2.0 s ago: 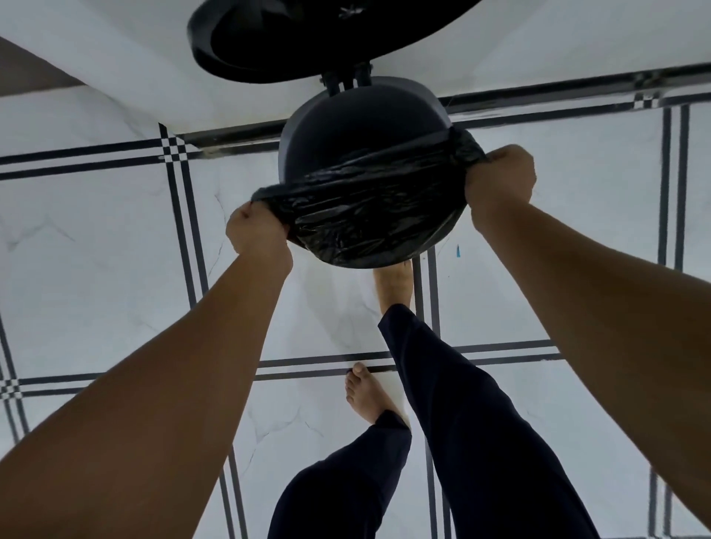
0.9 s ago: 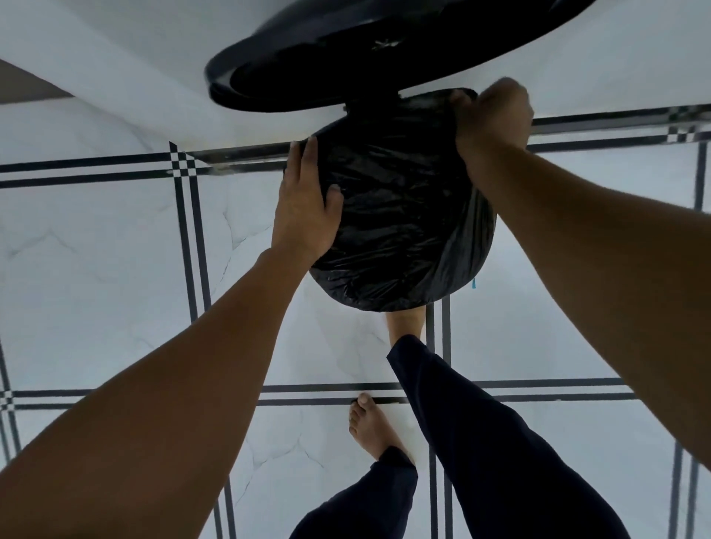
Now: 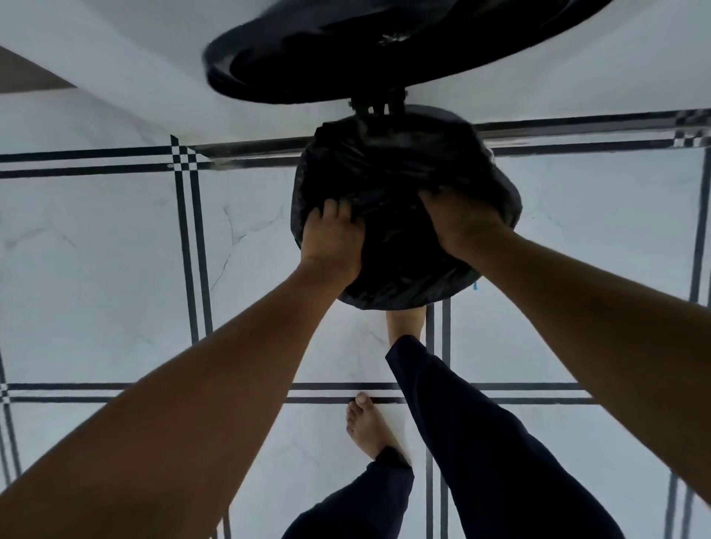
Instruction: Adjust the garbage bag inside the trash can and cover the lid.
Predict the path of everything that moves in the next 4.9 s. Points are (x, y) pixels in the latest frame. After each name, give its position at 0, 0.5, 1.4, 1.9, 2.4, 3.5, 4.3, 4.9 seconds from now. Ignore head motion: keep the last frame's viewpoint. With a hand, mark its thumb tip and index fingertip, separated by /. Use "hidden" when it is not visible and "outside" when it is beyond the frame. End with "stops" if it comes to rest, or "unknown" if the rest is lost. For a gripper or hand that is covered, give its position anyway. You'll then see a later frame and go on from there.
left hand: (353, 248)/(347, 218) (390, 251)/(383, 229) (393, 272)/(378, 253) (406, 242)/(394, 221) unknown
right hand: (432, 218)/(423, 184) (436, 148)/(439, 162) (426, 110)/(436, 122) (389, 182)/(423, 132) (394, 190)/(416, 153) (456, 80)/(467, 117) (500, 137)/(507, 157) (481, 217)/(498, 207)

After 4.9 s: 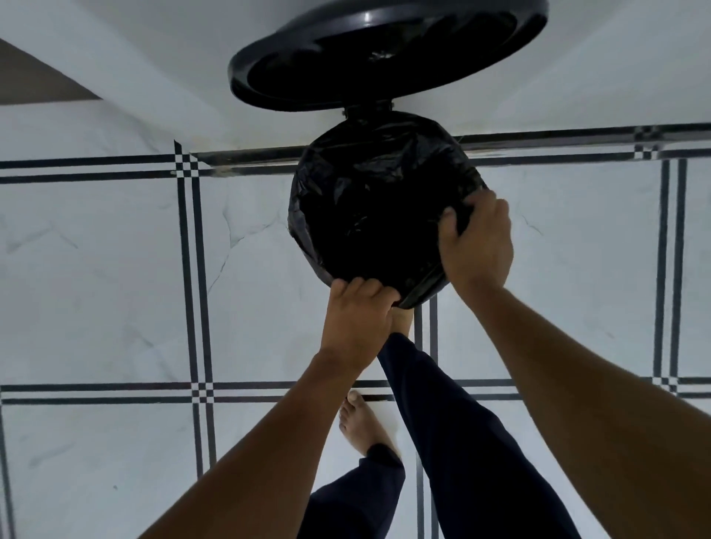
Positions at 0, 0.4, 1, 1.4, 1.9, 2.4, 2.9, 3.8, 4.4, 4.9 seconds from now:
black garbage bag: (383, 208) (383, 207) (382, 205) (381, 200) (382, 199) (382, 201) (382, 201) (386, 203) (386, 204) (387, 223)
left hand: (382, 304)/(390, 304) (346, 318)/(362, 301) (288, 231)/(310, 233) (283, 205)/(294, 186) (291, 152)/(304, 149) (294, 137)/(305, 167) (282, 224)/(302, 225) (307, 269)/(326, 268) (293, 270)/(308, 279) (343, 145)/(330, 142)
right hand: (457, 210)/(472, 202) (479, 253)/(466, 249) (484, 210)/(470, 213) (484, 156)/(470, 161) (456, 109)/(449, 116) (443, 98)/(447, 113) (490, 183)/(477, 194) (476, 239)/(472, 241) (496, 229)/(491, 243) (425, 148)/(437, 104)

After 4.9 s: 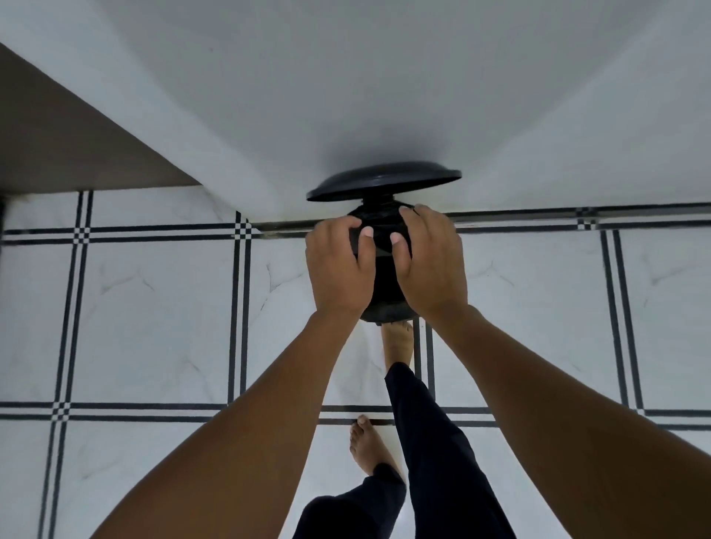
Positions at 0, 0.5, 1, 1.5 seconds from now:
black trash can lid: (383, 181) (384, 185) (389, 254) (387, 260)
left hand: (365, 228)/(358, 225) (371, 196)/(363, 178) (378, 275)/(372, 251) (375, 278)/(367, 246)
right hand: (401, 229)/(408, 209) (397, 201)/(401, 179) (395, 280)/(397, 261) (394, 286)/(398, 258)

